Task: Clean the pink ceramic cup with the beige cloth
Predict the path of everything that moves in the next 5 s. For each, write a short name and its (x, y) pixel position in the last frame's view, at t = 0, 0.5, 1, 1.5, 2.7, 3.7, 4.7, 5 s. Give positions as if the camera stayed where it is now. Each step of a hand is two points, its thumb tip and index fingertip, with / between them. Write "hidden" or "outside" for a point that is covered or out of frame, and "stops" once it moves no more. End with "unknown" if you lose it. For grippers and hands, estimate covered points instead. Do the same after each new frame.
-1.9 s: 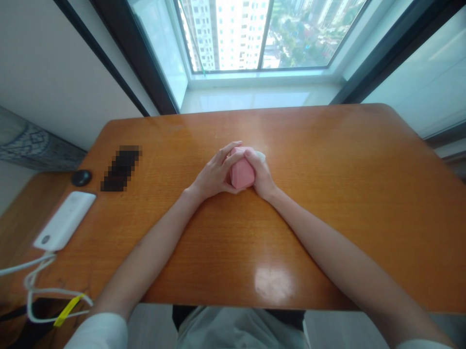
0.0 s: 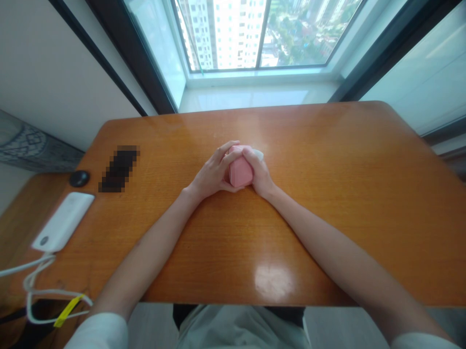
left hand: (242, 187)/(243, 150) (246, 182)/(238, 152) (246, 201)/(241, 147) (247, 191)/(241, 149) (244, 189)/(234, 142) (244, 192)/(241, 151) stops
right hand: (244, 146)/(235, 157) (240, 154)/(231, 162) (241, 152)/(234, 161) (244, 150)/(234, 161) (237, 156)/(229, 163) (238, 154)/(234, 164) stops

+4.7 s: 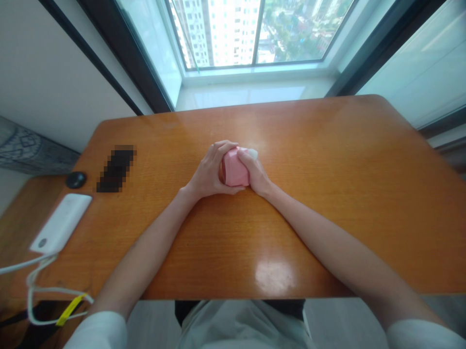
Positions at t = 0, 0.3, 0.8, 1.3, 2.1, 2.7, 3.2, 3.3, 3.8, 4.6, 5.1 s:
left hand: (243, 189)/(238, 147) (243, 185)/(235, 147) (240, 178)/(234, 148) (239, 192)/(233, 143) (243, 192)/(237, 148) (243, 189)/(236, 147) (240, 183)/(234, 146) (240, 183)/(234, 146) (240, 199)/(235, 144) (243, 189)/(237, 145) (238, 179)/(234, 148)

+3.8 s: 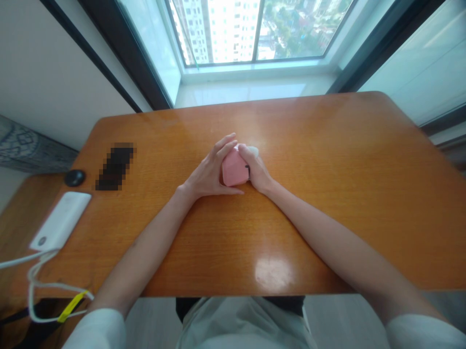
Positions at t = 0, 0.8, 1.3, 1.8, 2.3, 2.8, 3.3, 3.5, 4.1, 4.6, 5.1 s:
left hand: (241, 197)/(236, 141) (243, 187)/(237, 143) (239, 177)/(234, 145) (239, 196)/(237, 146) (244, 187)/(238, 144) (239, 173)/(235, 144) (238, 193)/(236, 146) (241, 190)/(237, 146) (237, 166)/(235, 144) (233, 196)/(233, 142) (237, 189)/(233, 144)

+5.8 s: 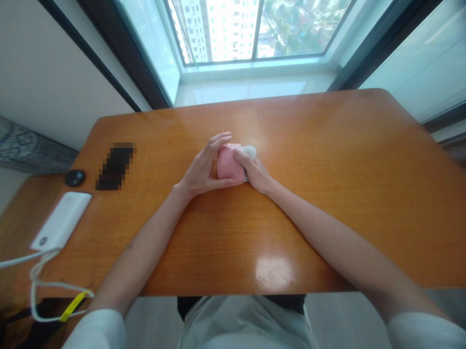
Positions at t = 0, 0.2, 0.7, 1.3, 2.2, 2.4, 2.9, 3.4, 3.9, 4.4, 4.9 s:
left hand: (235, 188)/(232, 142) (234, 194)/(234, 146) (242, 181)/(233, 145) (238, 182)/(231, 138) (239, 172)/(233, 143) (238, 173)/(233, 140) (241, 192)/(236, 144) (238, 172)/(234, 141) (241, 191)/(236, 145) (242, 192)/(239, 144) (244, 186)/(236, 140)
right hand: (233, 147)/(237, 164) (233, 146)/(235, 163) (234, 147)/(234, 163) (234, 147)/(236, 165) (232, 149)/(235, 165) (233, 149)/(237, 166) (234, 148)/(235, 163) (236, 148)/(239, 166) (240, 142)/(237, 161) (239, 145)/(236, 161) (243, 143)/(239, 163)

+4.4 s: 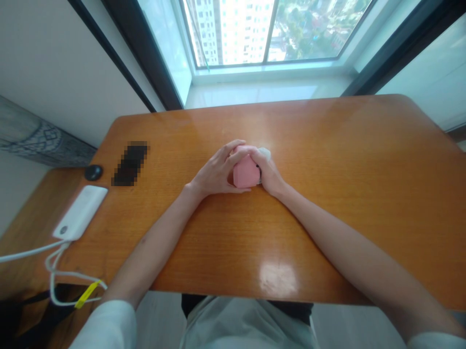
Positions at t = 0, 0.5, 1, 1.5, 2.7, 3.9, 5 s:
pink ceramic cup: (247, 169) (248, 165) (248, 169) (250, 166) (260, 170) (258, 163) (266, 174)
beige cloth: (265, 154) (267, 153) (268, 153) hidden (279, 154) (292, 156) hidden
left hand: (252, 194)/(251, 147) (254, 189)/(248, 142) (254, 196)/(250, 145) (256, 194)/(248, 140) (279, 207)/(269, 146) (265, 187)/(262, 128) (284, 217)/(281, 134)
right hand: (252, 147)/(247, 163) (256, 145)/(250, 165) (258, 144)/(252, 165) (269, 139)/(249, 163) (294, 128)/(253, 156) (280, 152)/(256, 166) unknown

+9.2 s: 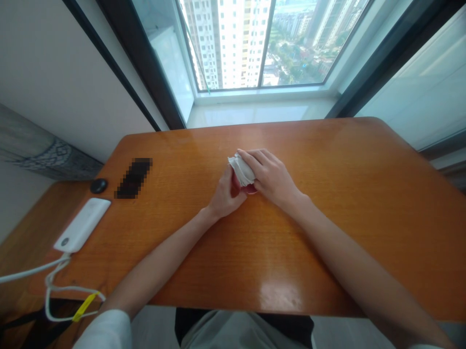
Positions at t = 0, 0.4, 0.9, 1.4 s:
pink ceramic cup: (243, 182) (237, 181) (234, 178) (233, 177)
left hand: (250, 189)/(245, 170) (237, 180)/(239, 173) (235, 174)/(239, 173) (231, 180)/(239, 167)
right hand: (252, 171)/(233, 152) (246, 178)/(229, 155) (240, 177)/(229, 156) (237, 177)/(230, 157)

